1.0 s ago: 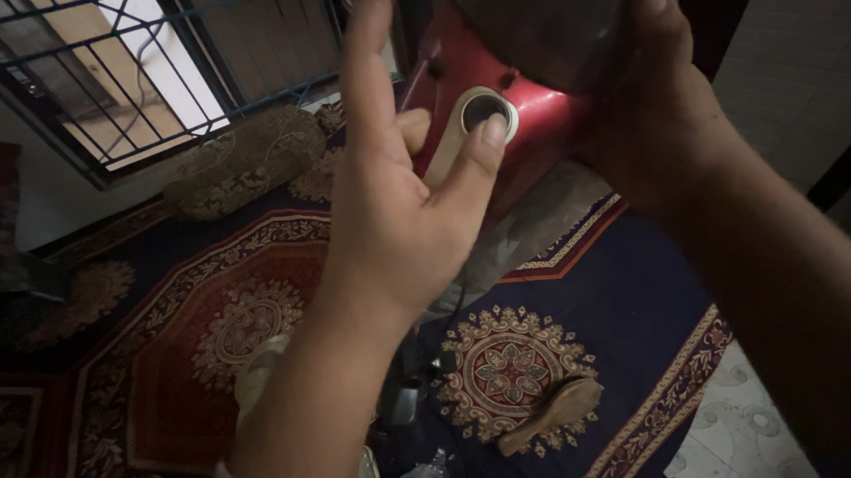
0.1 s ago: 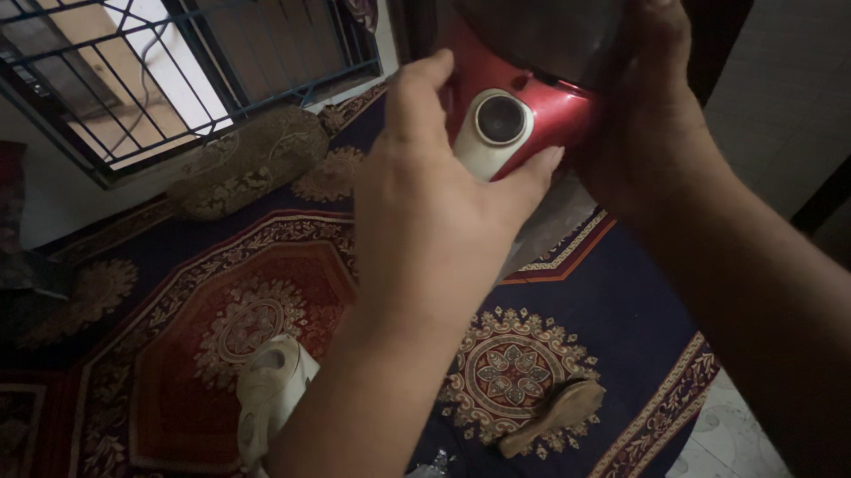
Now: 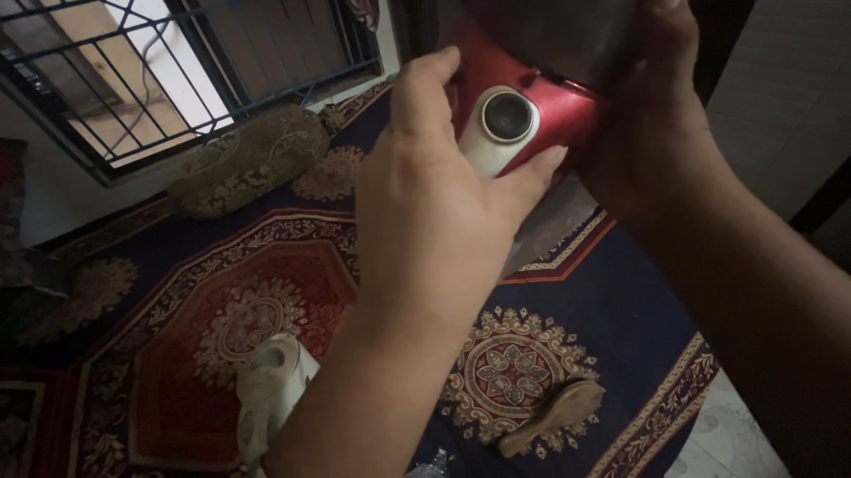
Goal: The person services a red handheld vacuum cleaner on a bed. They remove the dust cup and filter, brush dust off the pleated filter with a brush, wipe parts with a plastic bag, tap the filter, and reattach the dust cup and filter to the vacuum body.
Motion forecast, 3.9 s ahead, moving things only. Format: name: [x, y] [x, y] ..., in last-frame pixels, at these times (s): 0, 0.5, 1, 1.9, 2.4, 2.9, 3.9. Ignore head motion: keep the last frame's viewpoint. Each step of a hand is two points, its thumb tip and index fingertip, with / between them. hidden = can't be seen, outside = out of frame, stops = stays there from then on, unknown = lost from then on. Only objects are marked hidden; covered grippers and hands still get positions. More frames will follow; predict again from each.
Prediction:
red handheld vacuum body: [525, 130] [507, 140] [486, 167] [492, 200] [488, 172] [483, 168] [468, 202]
translucent gray dust cup: [545, 33] [525, 22] [495, 24] [503, 37] [499, 6] [474, 1] [479, 49]
left hand: [556, 149]/[450, 51] [526, 134]/[432, 63] [494, 131]/[416, 74] [435, 147]/[424, 140] [381, 121]/[373, 157] [366, 130]/[381, 155] [380, 127]/[382, 123]
right hand: [680, 10]/outside outside outside/[522, 14] outside/[500, 36] outside/[499, 27] outside/[490, 25] outside/[547, 37]

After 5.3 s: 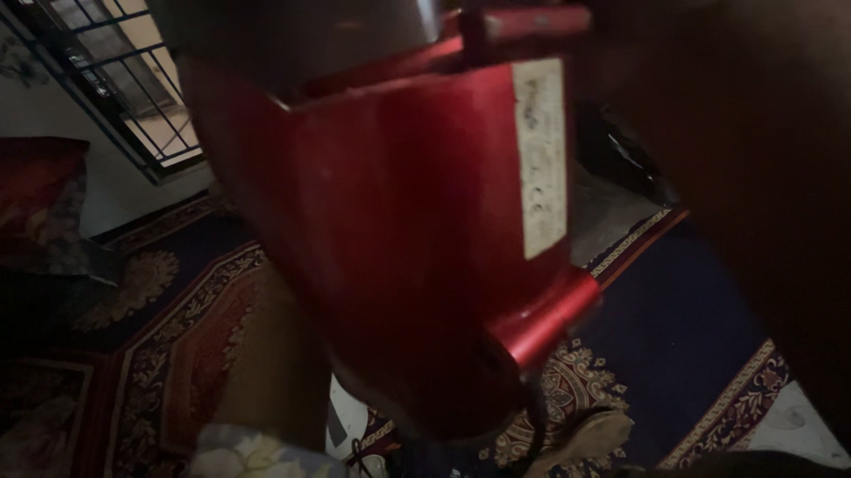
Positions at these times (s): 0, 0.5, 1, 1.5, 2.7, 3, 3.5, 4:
red handheld vacuum body: [412, 232] [445, 216] [446, 223] [473, 181] [491, 147] [473, 170] [457, 158] [454, 173]
translucent gray dust cup: [319, 33] [402, 32] [479, 30] hidden [565, 25] [490, 43] [653, 12] [625, 43]
left hand: [350, 115]/[386, 98] [361, 69]/[390, 48] [373, 77]/[395, 46] [351, 175]/[361, 108] [423, 130]/[356, 70] [424, 146]/[349, 93] [385, 170]/[313, 115] [395, 184]/[336, 140]
right hand: outside/[534, 41] outside/[552, 31] outside/[577, 23] outside/[594, 14] outside outside outside [676, 5]/outside

